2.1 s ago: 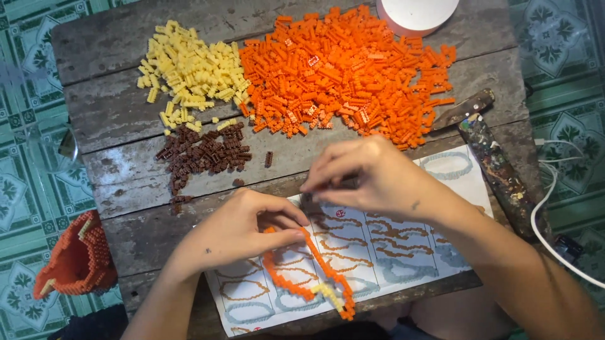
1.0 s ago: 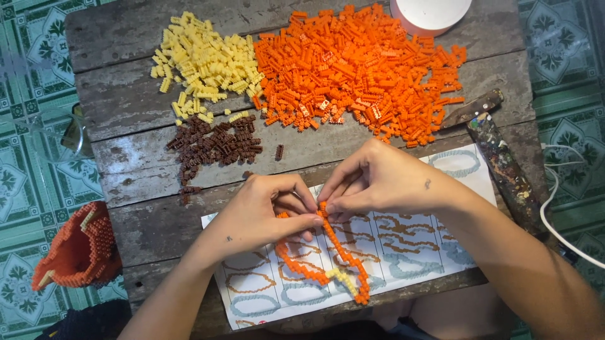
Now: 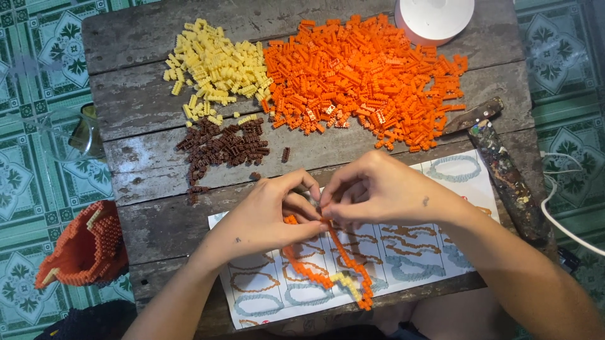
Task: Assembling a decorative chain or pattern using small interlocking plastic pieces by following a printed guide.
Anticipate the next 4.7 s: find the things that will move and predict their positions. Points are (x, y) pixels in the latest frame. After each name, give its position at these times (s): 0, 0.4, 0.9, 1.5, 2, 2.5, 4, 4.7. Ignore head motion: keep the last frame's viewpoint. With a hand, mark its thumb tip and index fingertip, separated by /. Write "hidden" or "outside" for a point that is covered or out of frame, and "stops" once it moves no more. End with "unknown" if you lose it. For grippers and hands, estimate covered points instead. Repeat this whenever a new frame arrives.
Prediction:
small orange brick: hidden hidden hidden (328, 186) (330, 206) (326, 211) hidden hidden
left hand: (325, 227)/(320, 207) (322, 227)/(323, 227) (320, 232)/(318, 233) (322, 221)/(325, 228) (322, 218)/(328, 224) (323, 219)/(328, 224) (326, 215)/(328, 222) (327, 215)/(330, 222)
right hand: (327, 212)/(321, 209) (323, 131)/(312, 119) (319, 145)/(320, 138) (333, 191)/(328, 186) (336, 212)/(328, 206) (333, 219)/(324, 212) (328, 214)/(326, 212) (328, 214)/(327, 214)

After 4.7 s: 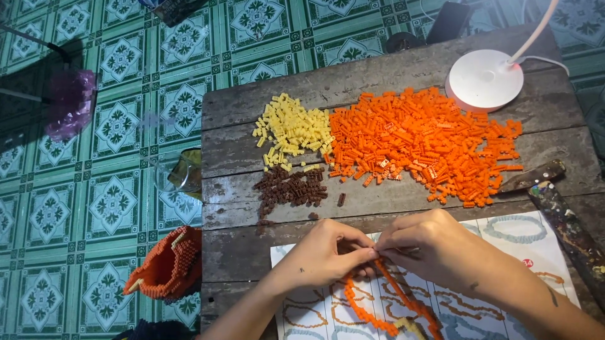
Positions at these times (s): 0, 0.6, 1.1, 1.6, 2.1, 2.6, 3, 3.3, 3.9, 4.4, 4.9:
orange and yellow brick chain: (388, 301) (389, 303) (390, 303) (405, 292) (433, 291) (462, 311) stops
left hand: (378, 256)/(381, 264) (378, 256)/(380, 267) (380, 254)/(379, 266) (378, 248)/(382, 247) (365, 208)/(373, 188) (356, 202)/(369, 196) (367, 246)/(368, 242) (368, 248)/(369, 244) (371, 256)/(370, 254) (371, 254)/(370, 250) (367, 251)/(370, 246)
right hand: (379, 257)/(378, 256) (381, 258)/(377, 260) (384, 251)/(379, 252) (384, 266)/(383, 249) (412, 265)/(415, 259) (411, 287)/(409, 274) (408, 292)/(407, 280) (409, 290)/(406, 280) (422, 292)/(425, 273) (420, 295)/(418, 280) (426, 296)/(424, 282)

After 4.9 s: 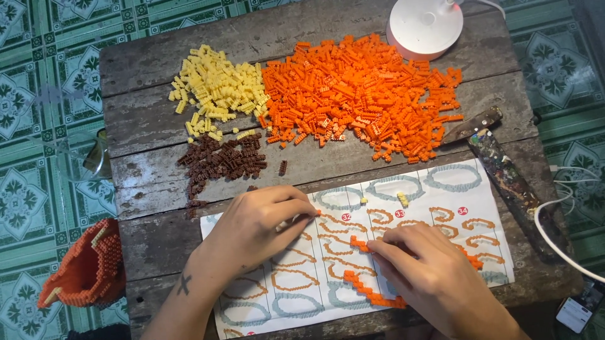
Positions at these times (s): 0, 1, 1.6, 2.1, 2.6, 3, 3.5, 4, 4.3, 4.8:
orange and yellow brick chain: (406, 269) (386, 268) (384, 270) (378, 271) (379, 269) (380, 267) (381, 268) (382, 270) (385, 272) (386, 275)
small orange brick: (319, 212) (321, 223) (332, 230) (332, 230) (332, 230) (332, 230) (332, 231) hidden hidden hidden
left hand: (311, 221)/(313, 216) (314, 230)/(316, 228) (327, 235)/(326, 231) (326, 237)/(325, 231) (327, 235)/(324, 231) (325, 234)/(327, 229) (326, 235)/(326, 230) (302, 206)/(305, 199) (301, 205)/(303, 197) (296, 171)/(299, 155)
right hand: (373, 260)/(370, 246) (355, 255)/(356, 235) (339, 248)/(340, 235) (337, 247)/(337, 237) (337, 247)/(335, 237) (336, 246)/(336, 238) (338, 245)/(336, 238) (340, 255)/(339, 242) (347, 254)/(343, 240) (349, 251)/(346, 241)

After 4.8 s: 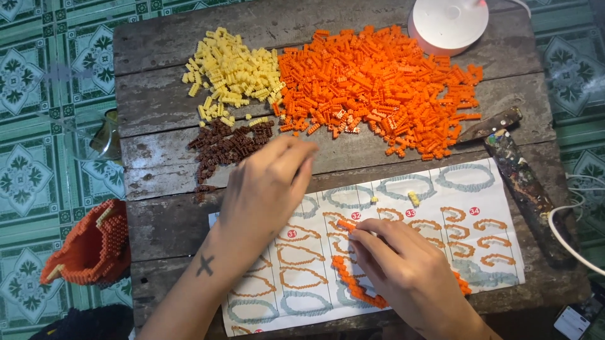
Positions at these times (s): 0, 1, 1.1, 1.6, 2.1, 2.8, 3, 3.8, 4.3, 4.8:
left hand: (309, 161)/(313, 145) (327, 213)/(331, 212) (328, 226)/(330, 228) (331, 232)/(333, 229) (332, 231)/(330, 229) (334, 230)/(330, 229) (334, 230)/(331, 229) (320, 134)/(306, 132) (330, 231)/(325, 227) (326, 234)/(328, 227)
right hand: (358, 244)/(356, 234) (366, 245)/(358, 231) (360, 246)/(356, 231) (353, 236)/(352, 226) (351, 237)/(347, 226) (346, 233)/(343, 223) (347, 233)/(341, 222) (355, 236)/(354, 227) (352, 232)/(351, 227) (343, 235)/(344, 233)

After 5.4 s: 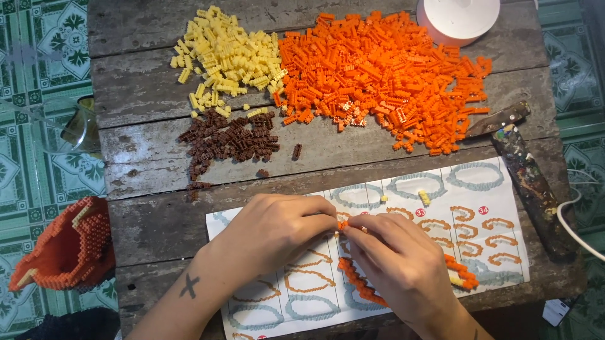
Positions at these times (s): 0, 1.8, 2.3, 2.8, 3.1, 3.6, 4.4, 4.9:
small orange brick: hidden hidden hidden (373, 172) (347, 207) (337, 216) (335, 229) (337, 227)
right hand: (352, 234)/(349, 230) (368, 139)/(376, 133) (367, 113)/(379, 122) (374, 177)/(380, 178) (360, 222)/(359, 216) (340, 233)/(343, 221) (365, 243)/(368, 228) (349, 233)/(351, 229)

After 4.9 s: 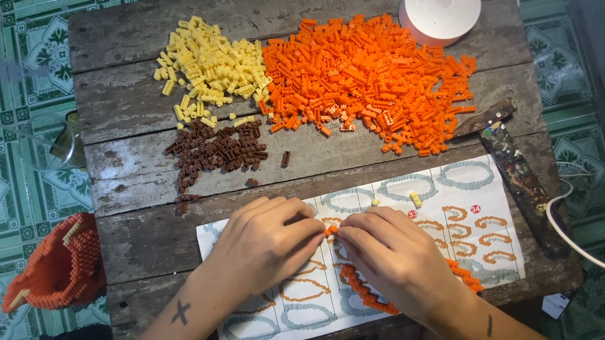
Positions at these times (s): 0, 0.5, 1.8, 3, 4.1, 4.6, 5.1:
small orange brick: hidden hidden hidden (319, 187) (317, 225) (330, 231) (332, 234)
left hand: (323, 235)/(316, 231) (325, 235)/(318, 231) (324, 234)/(320, 229) (312, 201)/(310, 194) (317, 238)/(310, 229) (330, 240)/(330, 227) (333, 242)/(329, 228)

